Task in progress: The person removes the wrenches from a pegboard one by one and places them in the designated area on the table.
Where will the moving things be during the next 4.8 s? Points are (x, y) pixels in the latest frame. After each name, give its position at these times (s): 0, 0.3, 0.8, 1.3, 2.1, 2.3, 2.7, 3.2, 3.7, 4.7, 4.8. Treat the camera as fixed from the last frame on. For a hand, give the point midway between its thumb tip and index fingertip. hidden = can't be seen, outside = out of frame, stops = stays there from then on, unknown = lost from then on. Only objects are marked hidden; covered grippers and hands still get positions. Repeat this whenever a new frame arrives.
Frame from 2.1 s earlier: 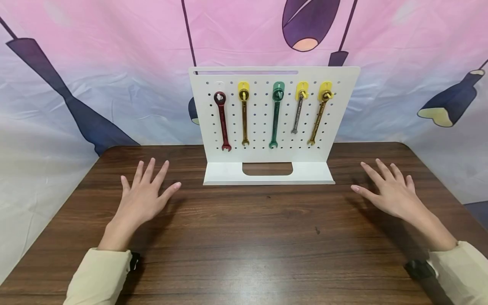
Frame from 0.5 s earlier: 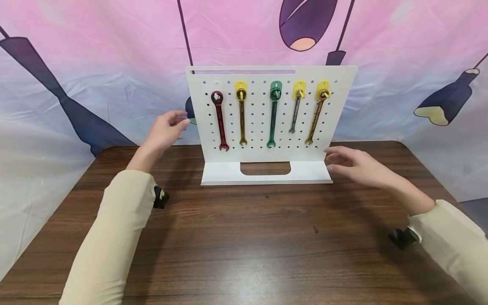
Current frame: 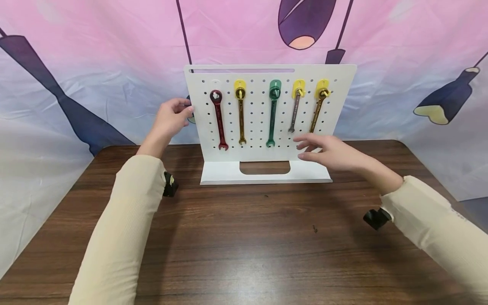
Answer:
red wrench: (220, 120) (220, 120) (220, 120) (220, 120) (220, 120) (219, 123) (220, 128) (221, 132) (220, 133) (224, 132) (227, 134)
right hand: (290, 148) (273, 141) (246, 130) (228, 119) (212, 113) (212, 115) (212, 119) (213, 120) (213, 120) (216, 116) (219, 119)

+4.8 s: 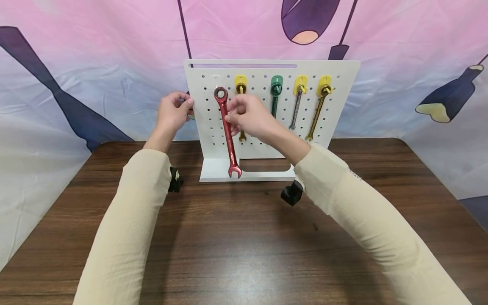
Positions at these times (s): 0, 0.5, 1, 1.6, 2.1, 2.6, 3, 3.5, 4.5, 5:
red wrench: (227, 131) (238, 156) (241, 176) (235, 197) (233, 205) (231, 210) (230, 214) stops
right hand: (219, 115) (231, 139) (235, 158) (231, 179) (228, 187) (227, 193) (225, 196) (225, 198) (228, 192) (232, 175)

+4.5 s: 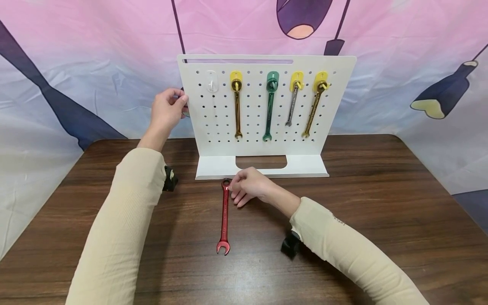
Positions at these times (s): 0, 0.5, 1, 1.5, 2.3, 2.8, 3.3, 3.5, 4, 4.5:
yellow-gold wrench: (237, 109) (237, 109) (237, 109) (237, 109) (237, 109) (237, 109) (234, 110) (231, 110) (235, 114) (238, 121)
right hand: (224, 190) (228, 173) (232, 152) (233, 133) (236, 113) (234, 106) (231, 103) (230, 103) (231, 105) (233, 111)

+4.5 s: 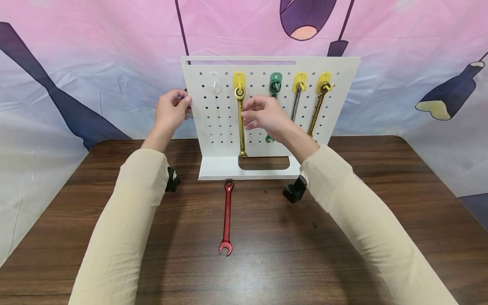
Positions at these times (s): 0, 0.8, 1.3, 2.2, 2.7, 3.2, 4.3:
yellow-gold wrench: (241, 122) (244, 123) (245, 127) (257, 159) (255, 185) (250, 200) (248, 209)
right hand: (236, 113) (237, 108) (238, 110) (250, 144) (249, 168) (243, 184) (243, 193)

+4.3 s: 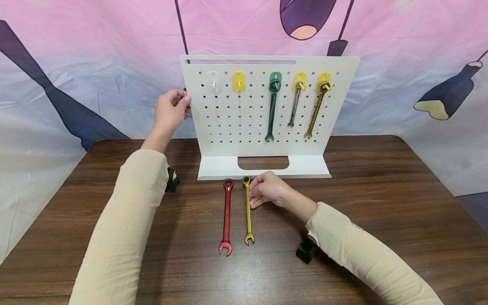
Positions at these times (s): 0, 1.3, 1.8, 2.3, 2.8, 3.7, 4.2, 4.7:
right hand: (243, 193) (244, 198) (241, 211) (240, 208) (244, 190) (261, 149) (269, 128) (272, 109)

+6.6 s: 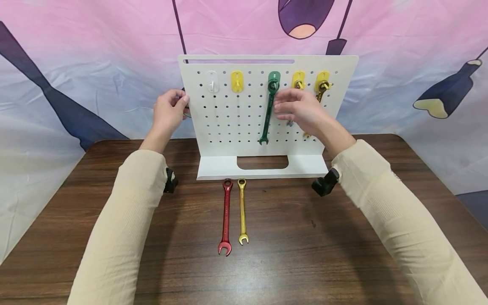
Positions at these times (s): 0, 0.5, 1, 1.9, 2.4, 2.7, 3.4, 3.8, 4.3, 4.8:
green wrench: (268, 113) (269, 115) (271, 115) (275, 121) (277, 124) (278, 125) (279, 126) (278, 124) (277, 137) (276, 166)
right hand: (269, 102) (268, 103) (269, 105) (270, 108) (272, 108) (272, 107) (273, 105) (272, 102) (271, 116) (270, 146)

